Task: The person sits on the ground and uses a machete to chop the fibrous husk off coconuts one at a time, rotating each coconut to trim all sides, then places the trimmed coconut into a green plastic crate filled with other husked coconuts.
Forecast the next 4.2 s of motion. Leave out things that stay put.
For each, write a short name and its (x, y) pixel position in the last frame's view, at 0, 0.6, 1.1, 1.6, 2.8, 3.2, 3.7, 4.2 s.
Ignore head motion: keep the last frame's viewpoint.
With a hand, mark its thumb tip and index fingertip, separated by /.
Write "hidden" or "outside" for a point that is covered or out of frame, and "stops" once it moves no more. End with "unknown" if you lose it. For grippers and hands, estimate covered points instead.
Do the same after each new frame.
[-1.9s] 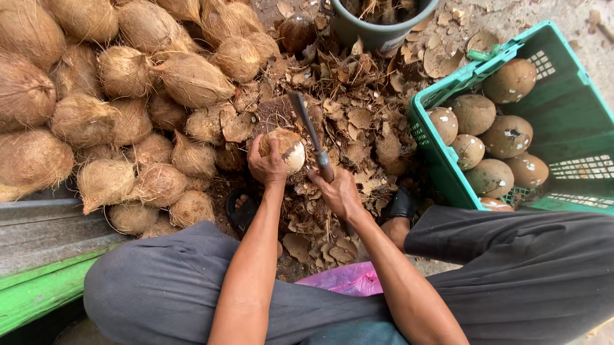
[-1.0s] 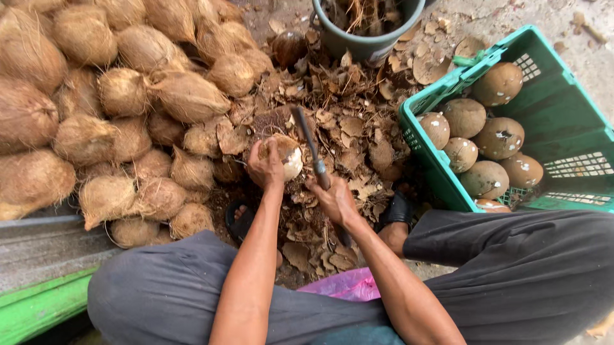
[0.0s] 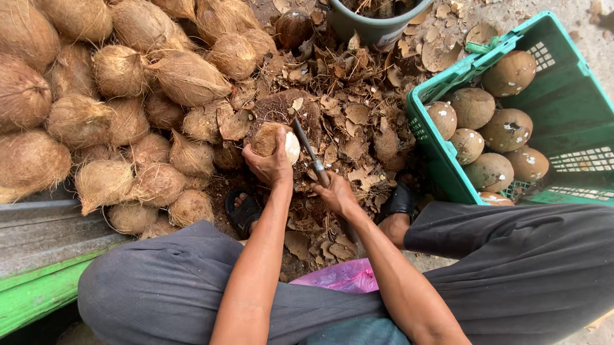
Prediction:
machete with wooden handle: (318, 166) (319, 161) (328, 150) (335, 144) (321, 159) (318, 161) (324, 161) (330, 160)
left hand: (274, 127)/(249, 141) (267, 116)/(271, 132) (270, 121)/(269, 130) (268, 125)/(269, 134) (268, 124)/(268, 130) (269, 130)/(272, 137) stops
right hand: (313, 185)/(323, 188) (311, 174)/(324, 186) (317, 167)/(331, 180) (319, 164)/(328, 178) (314, 173)/(326, 184) (316, 171)/(319, 182) (323, 169)/(330, 180) (323, 172)/(328, 183)

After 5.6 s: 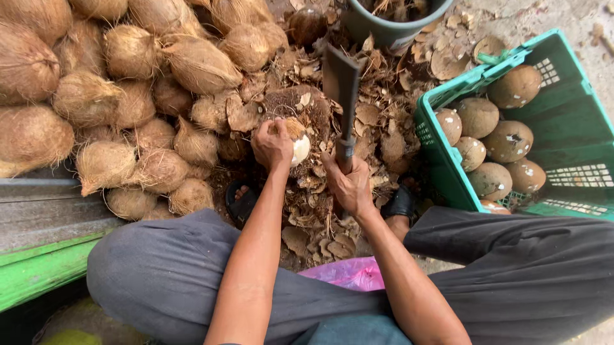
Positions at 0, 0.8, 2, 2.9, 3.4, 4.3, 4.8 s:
machete with wooden handle: (344, 147) (330, 149) (324, 157) (324, 157) (324, 162) (329, 164) (335, 153)
left hand: (279, 120)/(277, 127) (279, 123)/(274, 127) (277, 118)/(274, 123) (279, 122)/(275, 124) (284, 123)/(278, 124) (284, 122)/(279, 124) (302, 141)/(276, 122)
right hand: (326, 164)/(336, 180) (319, 165)/(328, 180) (317, 163)/(326, 180) (316, 176)/(329, 185) (317, 178)/(334, 188) (319, 172)/(325, 181) (328, 172)/(331, 182)

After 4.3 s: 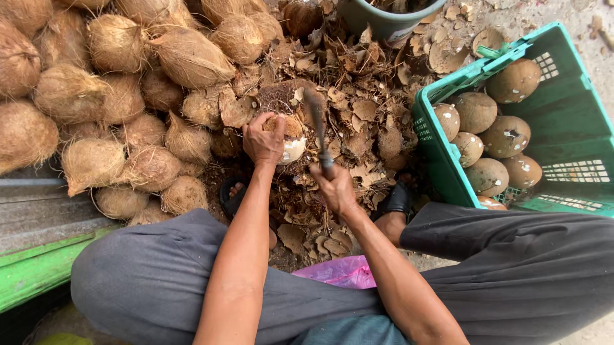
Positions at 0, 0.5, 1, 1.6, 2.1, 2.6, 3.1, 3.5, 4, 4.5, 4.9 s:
machete with wooden handle: (325, 159) (332, 148) (317, 154) (318, 156) (318, 160) (317, 158) (317, 160) (323, 149) (319, 159) (318, 157) (324, 157)
left hand: (279, 116)/(274, 118) (298, 136)/(271, 116) (278, 110)/(266, 124) (267, 111)/(270, 127) (267, 114)/(271, 131) (264, 114)/(266, 130) (260, 111)/(265, 129) (300, 134)/(261, 110) (268, 112)/(262, 122) (273, 115)/(263, 119) (279, 116)/(268, 113)
right hand: (315, 168)/(322, 177) (325, 168)/(327, 177) (309, 167)/(324, 183) (311, 171)/(324, 185) (317, 168)/(324, 183) (310, 171)/(320, 184) (311, 174)/(320, 186) (311, 165)/(325, 177) (311, 169)/(325, 183) (314, 168)/(326, 182) (316, 172)/(335, 184)

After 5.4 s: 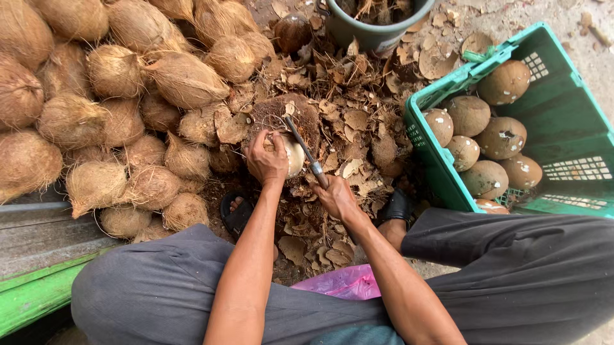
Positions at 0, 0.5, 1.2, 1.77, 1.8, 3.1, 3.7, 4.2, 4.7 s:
machete with wooden handle: (316, 168) (322, 161) (325, 153) (314, 165) (312, 167) (318, 158) (321, 160) (325, 158) (319, 160)
partly peeled coconut: (282, 154) (280, 154) (277, 155) (266, 155) (266, 155) (273, 151) stops
left hand: (277, 133)/(271, 134) (271, 133)/(262, 127) (272, 134)/(251, 138) (257, 128)/(246, 136) (255, 128)/(246, 137) (272, 129)/(264, 128) (264, 128)/(251, 132) (268, 130)/(257, 134) (266, 134)/(251, 136)
right hand: (313, 186)/(321, 194) (312, 179)/(327, 191) (315, 172)/(328, 183) (303, 178)/(313, 193) (301, 181)/(313, 195) (307, 174)/(319, 186) (308, 174)/(317, 187) (314, 176)/(324, 187) (309, 179)/(322, 190)

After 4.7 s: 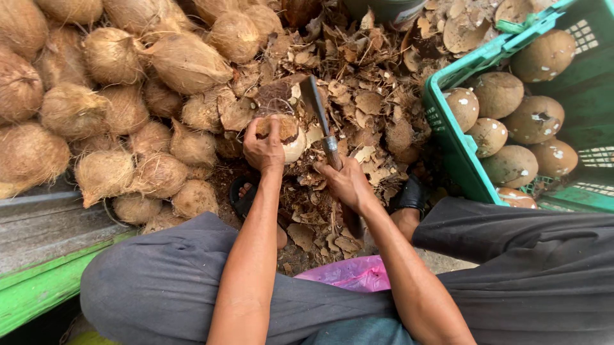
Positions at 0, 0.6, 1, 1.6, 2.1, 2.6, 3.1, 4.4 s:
machete with wooden handle: (330, 145) (338, 135) (324, 149) (326, 153) (324, 152) (349, 136) (319, 158) (320, 152)
left hand: (275, 117)/(260, 118) (276, 114)/(257, 116) (263, 114)/(261, 129) (265, 115)/(263, 129) (281, 114)/(250, 125) (272, 120)/(248, 114) (269, 116)/(261, 124) (268, 119)/(263, 131)
right hand: (319, 164)/(333, 175) (322, 155)/(336, 166) (316, 166)/(329, 179) (321, 170)/(328, 182) (318, 170)/(330, 179) (336, 154)/(346, 168) (312, 173)/(325, 184) (312, 167)/(325, 180)

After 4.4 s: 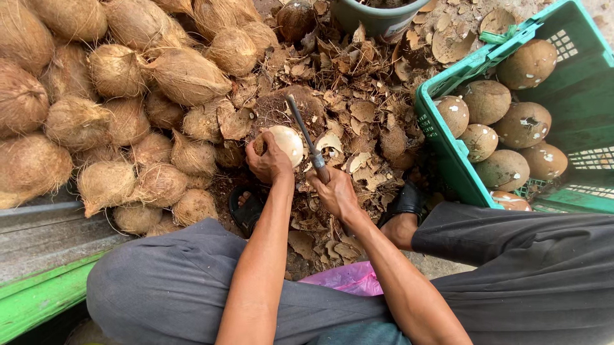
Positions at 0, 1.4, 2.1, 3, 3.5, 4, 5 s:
machete with wooden handle: (318, 160) (314, 164) (333, 151) (315, 166) (318, 164) (317, 163) (333, 153)
left hand: (266, 129)/(261, 141) (265, 127)/(268, 134) (281, 129)/(270, 126) (267, 125)/(265, 135) (272, 127)/(267, 133) (279, 129)/(263, 128) (269, 121)/(270, 126)
right hand: (310, 175)/(323, 187) (310, 177)/(317, 189) (325, 170)/(333, 177) (315, 175)/(322, 187) (314, 172)/(324, 188) (310, 178)/(323, 188) (312, 168)/(322, 181)

